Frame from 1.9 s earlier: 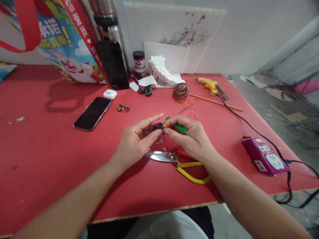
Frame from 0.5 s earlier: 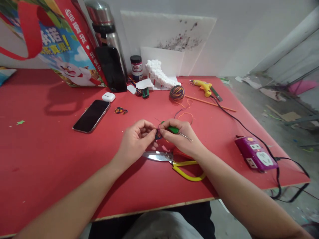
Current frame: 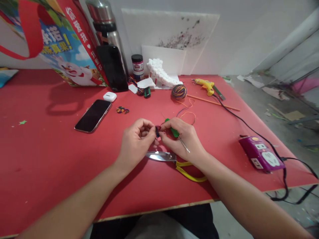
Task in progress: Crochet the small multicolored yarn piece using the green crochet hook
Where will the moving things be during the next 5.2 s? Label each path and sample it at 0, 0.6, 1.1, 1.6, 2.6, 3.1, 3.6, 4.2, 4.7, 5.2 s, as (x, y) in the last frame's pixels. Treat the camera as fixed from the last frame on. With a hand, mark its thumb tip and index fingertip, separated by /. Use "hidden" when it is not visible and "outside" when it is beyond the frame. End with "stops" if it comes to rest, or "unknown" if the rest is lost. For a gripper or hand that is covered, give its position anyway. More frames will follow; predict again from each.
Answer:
small multicolored crochet piece: (158, 131) (157, 132) (159, 133) (162, 136) (155, 133) (151, 128) (149, 126) (154, 127) (156, 128) (157, 128)
green crochet hook: (174, 131) (174, 135) (178, 127) (177, 128) hidden (195, 127) stops
scissors with red and yellow handles: (176, 160) (176, 160) (176, 160) (176, 160) (176, 160) (173, 158) (184, 169) (185, 156) stops
left hand: (157, 129)/(154, 131) (156, 128)/(153, 130) (161, 129)/(156, 132) (166, 132)/(159, 133) (159, 127)/(154, 131) (153, 126)/(155, 120) (150, 126)/(149, 117) (156, 130)/(153, 124) (154, 127)/(153, 125) (157, 129)/(157, 123)

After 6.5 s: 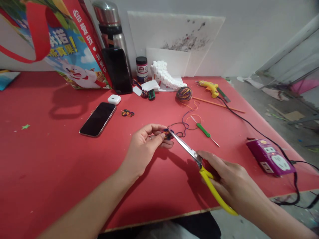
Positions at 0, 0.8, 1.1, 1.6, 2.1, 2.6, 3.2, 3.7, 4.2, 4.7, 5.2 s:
small multicolored crochet piece: (167, 134) (160, 128) (165, 132) (164, 133) (167, 128) (164, 131) (165, 129) (164, 130) (168, 128) (167, 130) (169, 127)
scissors with red and yellow handles: (200, 162) (184, 159) stops
left hand: (168, 133)/(166, 131) (161, 129)/(158, 125) (166, 133)/(164, 129) (164, 134)/(163, 128) (164, 130)/(159, 134) (163, 133)/(161, 138) (165, 129)/(161, 131) (164, 127)/(159, 130) (163, 127)/(159, 130) (170, 132)/(162, 135) (164, 125)/(160, 130)
right hand: (206, 166)/(196, 159) (196, 163)/(186, 159) (165, 136)/(166, 126) (171, 122)/(166, 116) (166, 125)/(169, 131) (163, 130)/(165, 134) (164, 126)/(168, 132) (166, 126)/(170, 135) (172, 129)/(168, 127) (175, 129)/(169, 125) (169, 131)/(171, 125)

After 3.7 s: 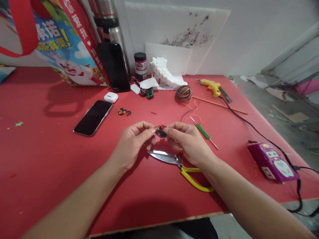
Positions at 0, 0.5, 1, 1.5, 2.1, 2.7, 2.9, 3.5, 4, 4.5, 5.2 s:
small multicolored crochet piece: (160, 131) (164, 130) (164, 132) (165, 129) (159, 131) (168, 144) (168, 145) (153, 128) (168, 140) stops
left hand: (160, 129)/(155, 132) (159, 129)/(155, 132) (166, 135)/(158, 137) (160, 127)/(156, 131) (162, 132)/(155, 131) (173, 147)/(166, 142) (175, 150)/(167, 145) (159, 128)/(153, 131) (173, 142)/(167, 144) (173, 145)/(168, 145) (175, 143)/(164, 140)
right hand: (162, 127)/(166, 137) (169, 131)/(164, 128) (172, 131)/(165, 126) (165, 133)/(167, 126) (166, 132)/(164, 134) (177, 118)/(174, 130) (176, 117)/(174, 130) (210, 124)/(209, 128) (170, 140)/(173, 141) (176, 141)/(175, 147) (173, 138)/(173, 143)

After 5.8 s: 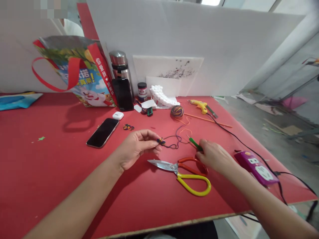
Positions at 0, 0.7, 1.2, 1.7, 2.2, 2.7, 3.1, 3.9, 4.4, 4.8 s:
green crochet hook: (196, 145) (186, 124) (175, 131) (196, 126) (188, 134) (179, 143) (181, 143) (183, 142) (181, 145) (181, 145)
left hand: (163, 144)/(158, 140) (160, 139)/(154, 137) (161, 139)/(156, 138) (160, 140)/(156, 140) (158, 141)/(155, 140) (161, 145)/(163, 145) (160, 148)/(164, 148) (160, 139)/(156, 140) stops
right hand: (202, 151)/(200, 151) (180, 136)/(180, 135) (170, 134)/(167, 134) (188, 124)/(182, 132) (172, 130)/(166, 137) (168, 144)/(165, 145) (171, 145)/(168, 146) (177, 139)/(164, 137) (172, 141)/(161, 145) (172, 140)/(162, 144)

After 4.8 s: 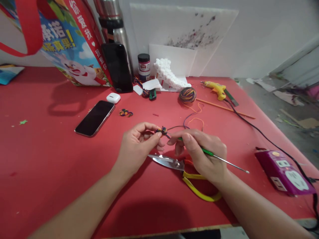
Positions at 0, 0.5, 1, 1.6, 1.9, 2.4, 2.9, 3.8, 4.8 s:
green crochet hook: (199, 148) (200, 148) (201, 149) (200, 148) (201, 148) (199, 152) (197, 155) (196, 159) (204, 140)
right hand: (182, 135)/(167, 140) (182, 135)/(170, 143) (182, 135)/(168, 143) (182, 136)/(171, 146) (182, 135)/(170, 144) (180, 141)/(166, 147) (178, 143)/(167, 143) (172, 147)/(166, 148) (188, 128)/(186, 138)

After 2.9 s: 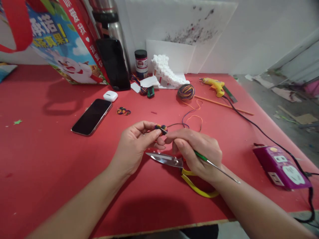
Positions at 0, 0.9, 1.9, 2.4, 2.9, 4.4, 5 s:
green crochet hook: (195, 153) (194, 157) (202, 137) (202, 142) (199, 153) (207, 137) (207, 137)
right hand: (176, 141)/(165, 141) (170, 145)/(164, 146) (186, 125)/(183, 135) (182, 130)/(177, 138) (176, 138)/(170, 146) (191, 122)/(184, 134) (189, 122)/(183, 133)

